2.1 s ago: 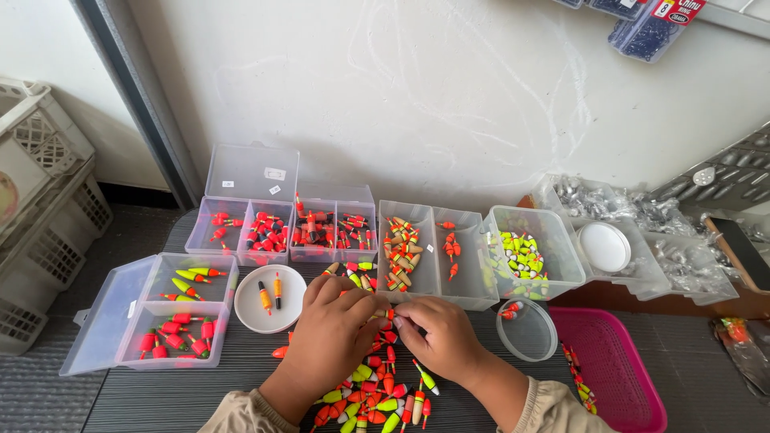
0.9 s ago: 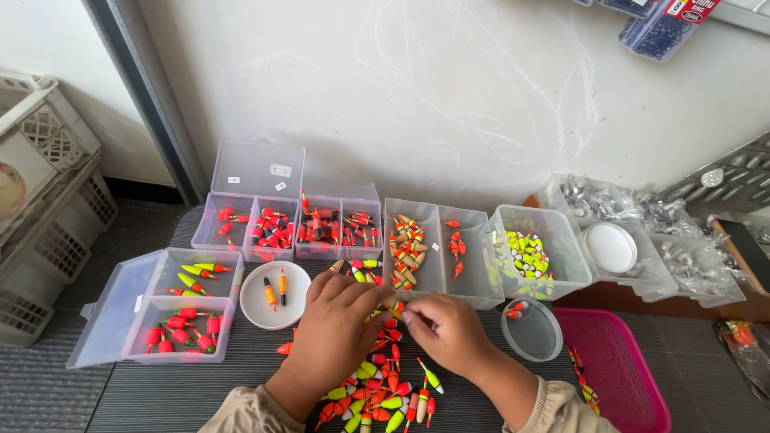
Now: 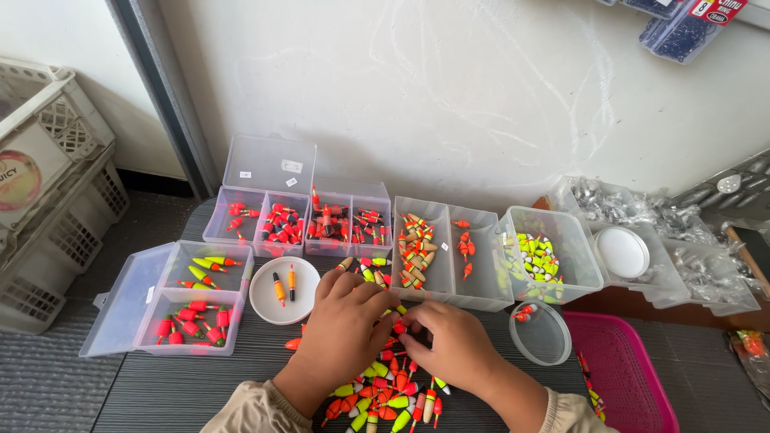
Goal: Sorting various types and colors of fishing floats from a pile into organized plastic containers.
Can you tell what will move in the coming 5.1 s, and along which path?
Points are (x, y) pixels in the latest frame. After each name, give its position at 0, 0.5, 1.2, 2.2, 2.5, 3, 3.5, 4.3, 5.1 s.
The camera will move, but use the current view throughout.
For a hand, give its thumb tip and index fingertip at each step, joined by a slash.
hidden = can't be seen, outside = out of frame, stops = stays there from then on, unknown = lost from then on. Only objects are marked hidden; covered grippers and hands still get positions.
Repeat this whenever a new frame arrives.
left hand: (387, 318)/(395, 303) (388, 316)/(391, 309) (391, 321)/(393, 311) (391, 322)/(392, 313) (391, 322)/(392, 313) (369, 287)/(363, 287) (335, 263)/(335, 242) (385, 320)/(389, 309) (386, 317)/(390, 308)
right hand: (406, 341)/(409, 325) (410, 323)/(415, 311) (409, 326)/(413, 311) (407, 330)/(411, 302) (411, 320)/(414, 314) (410, 323)/(407, 297) (401, 333)/(397, 315) (408, 323)/(414, 311) (406, 324)/(411, 309)

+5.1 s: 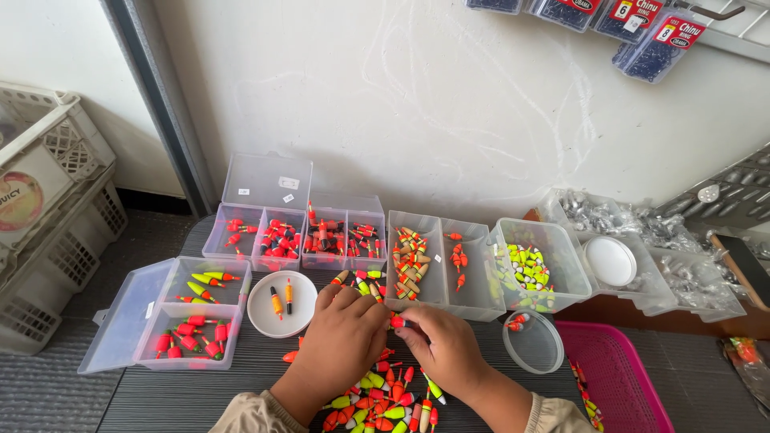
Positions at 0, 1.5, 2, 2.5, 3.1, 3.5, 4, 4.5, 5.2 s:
short yellow and white float: hidden hidden hidden hidden hidden (372, 323) (384, 317) stops
left hand: (381, 327)/(384, 318) (370, 322)/(372, 317) (369, 321)/(372, 313) (374, 325)/(374, 322) (294, 248)/(277, 232) (357, 323)/(363, 308) (379, 324)/(383, 312) (379, 321)/(379, 318) (382, 323)/(385, 310)
right hand: (400, 333)/(405, 318) (390, 337)/(396, 320) (390, 332)/(399, 318) (391, 333)/(395, 326) (381, 328)/(384, 309) (380, 330)/(383, 321) (395, 327)/(394, 319) (396, 326)/(392, 330) (400, 319)/(398, 322)

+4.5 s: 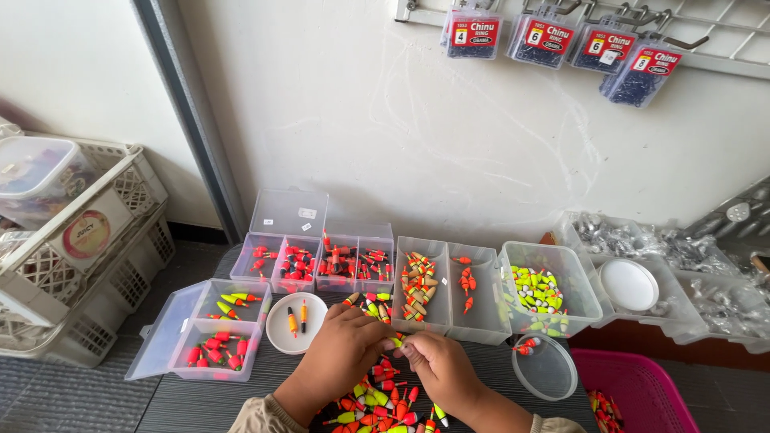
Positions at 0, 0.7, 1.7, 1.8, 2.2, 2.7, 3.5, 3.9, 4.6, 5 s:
left hand: (387, 345)/(388, 342) (390, 346)/(393, 334) (395, 342)/(393, 333) (392, 346)/(392, 332) (392, 346)/(396, 331) (393, 347)/(394, 335) (382, 331)/(386, 319) (384, 343)/(388, 328) (381, 341)/(384, 333) (382, 343)/(385, 334)
right hand: (405, 350)/(403, 355) (409, 343)/(407, 346) (406, 346)/(406, 349) (407, 345)/(405, 346) (407, 345)/(403, 344) (406, 346)/(402, 342) (449, 339)/(455, 338) (411, 349)/(417, 344) (408, 348)/(414, 335) (406, 353)/(411, 332)

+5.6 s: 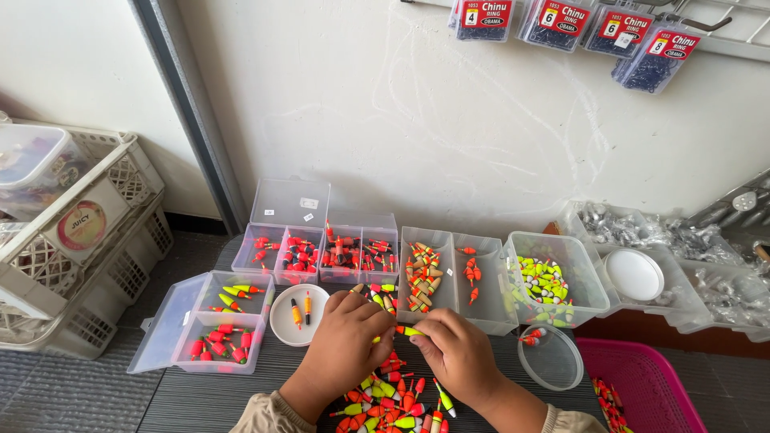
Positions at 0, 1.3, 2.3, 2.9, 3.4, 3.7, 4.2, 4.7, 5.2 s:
long yellow float with orange tip: (409, 331) (413, 333) (413, 332) (413, 332) (409, 332) (253, 266) (239, 314) stops
left hand: (387, 334)/(391, 327) (388, 336)/(393, 326) (388, 333)/(391, 326) (388, 334)/(391, 327) (387, 335)/(390, 327) (229, 276)/(232, 286) (335, 299)/(332, 298) (381, 338)/(382, 329) (380, 338)/(381, 329)
right hand: (415, 339)/(418, 331) (412, 342)/(418, 328) (412, 340)/(416, 327) (411, 341)/(417, 328) (411, 339)/(415, 329) (402, 350)/(401, 326) (390, 351)/(387, 338) (403, 342)/(407, 327) (403, 345)/(410, 332)

